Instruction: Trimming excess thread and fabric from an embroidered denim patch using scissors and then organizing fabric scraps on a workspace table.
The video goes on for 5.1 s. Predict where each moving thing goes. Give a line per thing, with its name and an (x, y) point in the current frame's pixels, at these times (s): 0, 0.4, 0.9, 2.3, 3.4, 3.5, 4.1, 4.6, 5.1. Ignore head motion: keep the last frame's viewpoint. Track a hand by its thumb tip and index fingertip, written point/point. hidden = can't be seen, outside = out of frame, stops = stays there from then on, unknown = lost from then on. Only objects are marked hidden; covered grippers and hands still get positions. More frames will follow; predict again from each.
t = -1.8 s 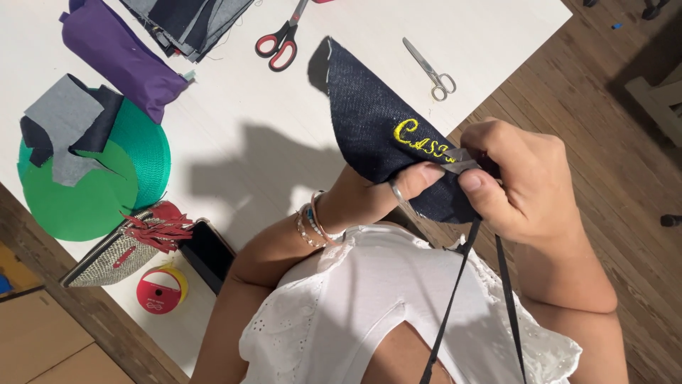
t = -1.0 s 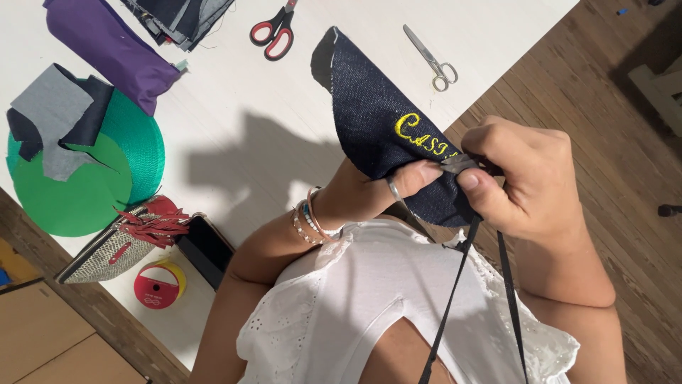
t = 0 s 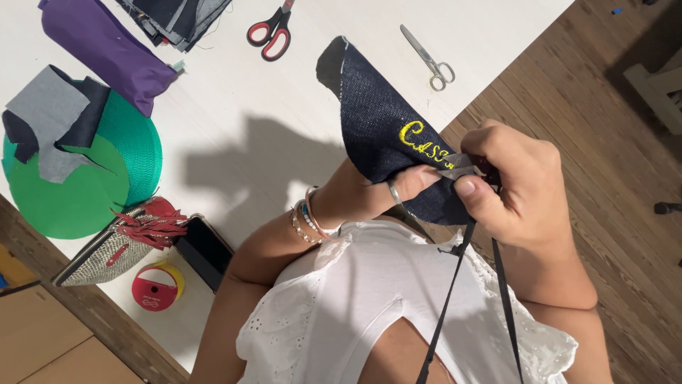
round embroidered denim patch: (390, 130) (392, 132) (403, 139) (374, 130) (390, 138) (385, 138) (380, 134) (383, 140) (397, 150)
red thread snips on a black cord: (462, 166) (464, 168) (631, 163) (572, 145) (586, 177) (492, 165) (444, 170) (456, 169) (501, 164)
left hand: (431, 170)/(440, 172) (434, 171)/(430, 180) (428, 165)/(429, 155) (389, 144)/(384, 121) (404, 155)/(400, 136) (409, 159)/(408, 142) (413, 177)/(423, 172) (418, 173)/(425, 167) (422, 176)/(426, 167)
right hand: (464, 177)/(468, 164) (465, 178)/(469, 167) (643, 161)/(626, 150) (604, 120)/(570, 134) (655, 176)/(539, 152) (492, 165)/(480, 158) (452, 185)/(450, 163) (458, 181)/(462, 160) (505, 176)/(488, 162)

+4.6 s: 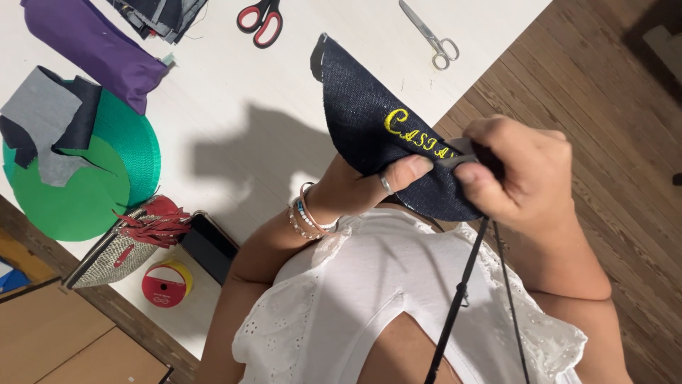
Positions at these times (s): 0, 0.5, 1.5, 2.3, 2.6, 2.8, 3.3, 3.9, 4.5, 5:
round embroidered denim patch: (384, 128) (400, 137) (395, 113) (415, 131) (397, 53) (397, 43) (418, 53) (347, 99) (350, 99) (386, 83)
red thread snips on a black cord: (462, 156) (512, 150) (451, 128) (509, 42) (504, 126) (482, 157) (435, 225) stops
left hand: (422, 161)/(429, 154) (427, 164)/(431, 154) (411, 150)/(416, 131) (418, 161)/(410, 150) (371, 81)/(384, 65) (366, 67)/(382, 50) (375, 104)/(373, 71) (314, 113)/(312, 94) (332, 109)/(326, 99) (342, 108)/(339, 93)
right hand: (465, 169)/(469, 145) (517, 163)/(498, 146) (441, 139)/(462, 125) (504, 38)/(488, 15) (491, 128)/(493, 111) (436, 180)/(432, 152) (463, 61)/(494, 5) (399, 73)/(406, 46) (352, 152)/(355, 103) (431, 87)/(390, 74)

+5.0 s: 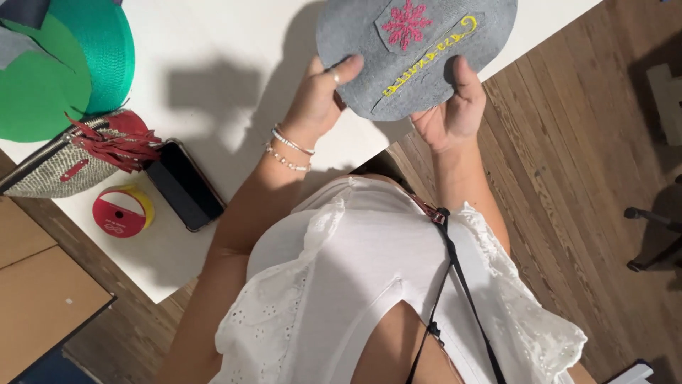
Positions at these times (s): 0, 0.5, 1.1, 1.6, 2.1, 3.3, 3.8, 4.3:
round embroidered denim patch: (413, 45) (340, 49) (340, 49) (340, 49) (341, 41) (346, 64) stops
red thread snips on a black cord: (426, 209) (426, 209) (421, 198) (425, 111) (414, 67) (447, 66) (414, 107) (356, 87)
left hand: (361, 61)/(360, 42) (297, 70)/(288, 18) (360, 54)/(351, 53) (350, 63)/(351, 63) (362, 64)/(358, 63) (331, 24)/(337, 18) (320, 85)/(329, 89) (329, 108)/(330, 107)
right hand: (462, 61)/(420, 36) (444, 138)/(419, 144) (421, 198)/(432, 199) (435, 93)/(409, 118) (403, 80)/(422, 74) (446, 64)/(449, 75) (412, 117)/(424, 117) (355, 98)/(367, 92)

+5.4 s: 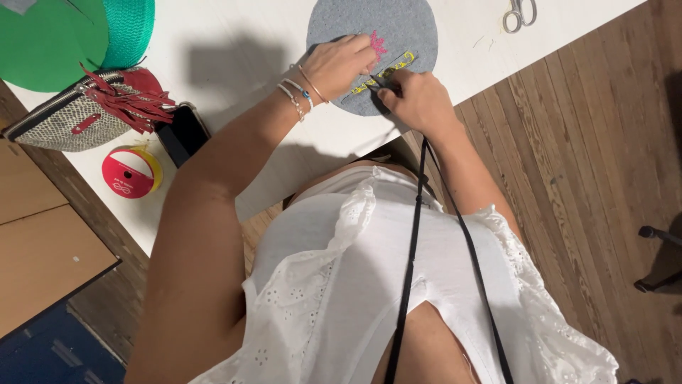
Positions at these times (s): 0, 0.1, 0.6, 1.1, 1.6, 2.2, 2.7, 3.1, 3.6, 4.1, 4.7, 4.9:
round embroidered denim patch: (373, 48) (373, 48) (373, 48) (373, 48) (373, 48) (373, 48) (400, 75) (537, 169) (548, 187) (543, 159) (526, 186) (533, 232)
red thread snips on a black cord: (387, 83) (381, 81) (382, 86) (372, 91) (450, 174) (456, 183) (431, 205) stops
left hand: (355, 65)/(366, 68) (359, 67)/(366, 71) (353, 70)/(364, 69) (355, 67)/(362, 66) (365, 74)/(368, 53) (294, 33)/(292, 10) (393, 144)/(418, 116) (395, 47)/(390, 9) (492, 85)/(509, 29) (416, 140)/(425, 94) (400, 148)/(396, 152) (385, 175)/(398, 178)
right hand: (383, 91)/(397, 93) (378, 89)/(392, 92) (379, 94)/(394, 94) (374, 91)/(382, 90) (448, 170)/(463, 185) (440, 177)/(452, 190) (429, 139)/(421, 89) (567, 180)/(565, 174) (560, 207)/(563, 191) (558, 177)/(561, 158) (552, 203)/(549, 189) (559, 244)/(549, 241)

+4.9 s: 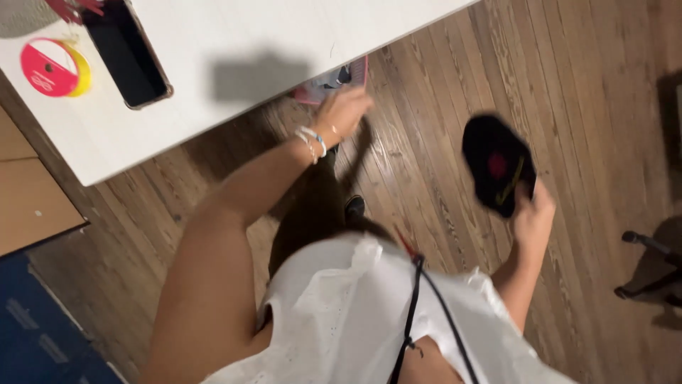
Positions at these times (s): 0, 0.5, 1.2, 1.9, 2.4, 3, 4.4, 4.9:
round embroidered denim patch: (498, 165) (466, 308) (447, 165) outside outside outside stops
left hand: (352, 109)/(365, 113) (339, 62)/(331, 53) (370, 118)/(373, 106) (330, 17)/outside outside outside outside outside
right hand: (524, 183)/(515, 182) (485, 321)/(479, 323) (472, 181)/(485, 157) (441, 87)/(442, 80) (422, 48)/(418, 38) outside outside outside

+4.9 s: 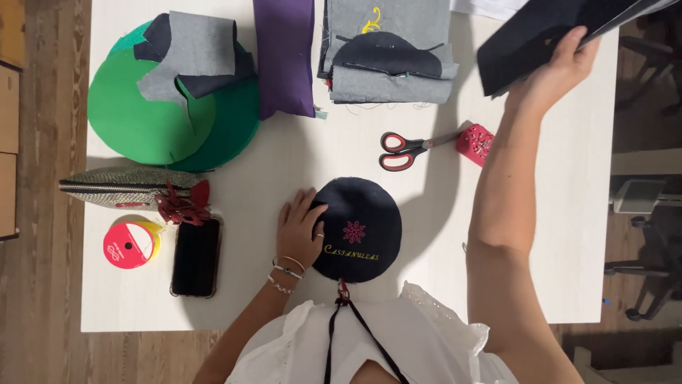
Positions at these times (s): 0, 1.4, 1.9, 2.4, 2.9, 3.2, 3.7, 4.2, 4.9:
folded denim strip with pink embroidery: (554, 37) (498, 2) (412, 48) (399, 47) hidden hidden hidden hidden hidden
folded bundle of denim pieces: (390, 68) (410, 72) (382, 18) (518, 59) (419, 210) (294, 227) (296, 243) (302, 263) (309, 264)
left hand: (319, 222)/(325, 208) (359, 74)/(360, 77) (337, 33)/(330, 29) (371, 40)/(368, 33) (413, 185)/(409, 172) (288, 198)/(293, 184) (276, 216)/(270, 212) (295, 267)/(299, 266) (299, 266)/(298, 248)
right hand: (583, 25)/(586, 5) (503, 18)/outside (394, 82)/(391, 50) (512, 73)/(511, 56) (436, 213)/(434, 195) (423, 283)/(405, 271) (400, 329)/(404, 309) (329, 288)/(322, 276) (326, 285)/(331, 289)

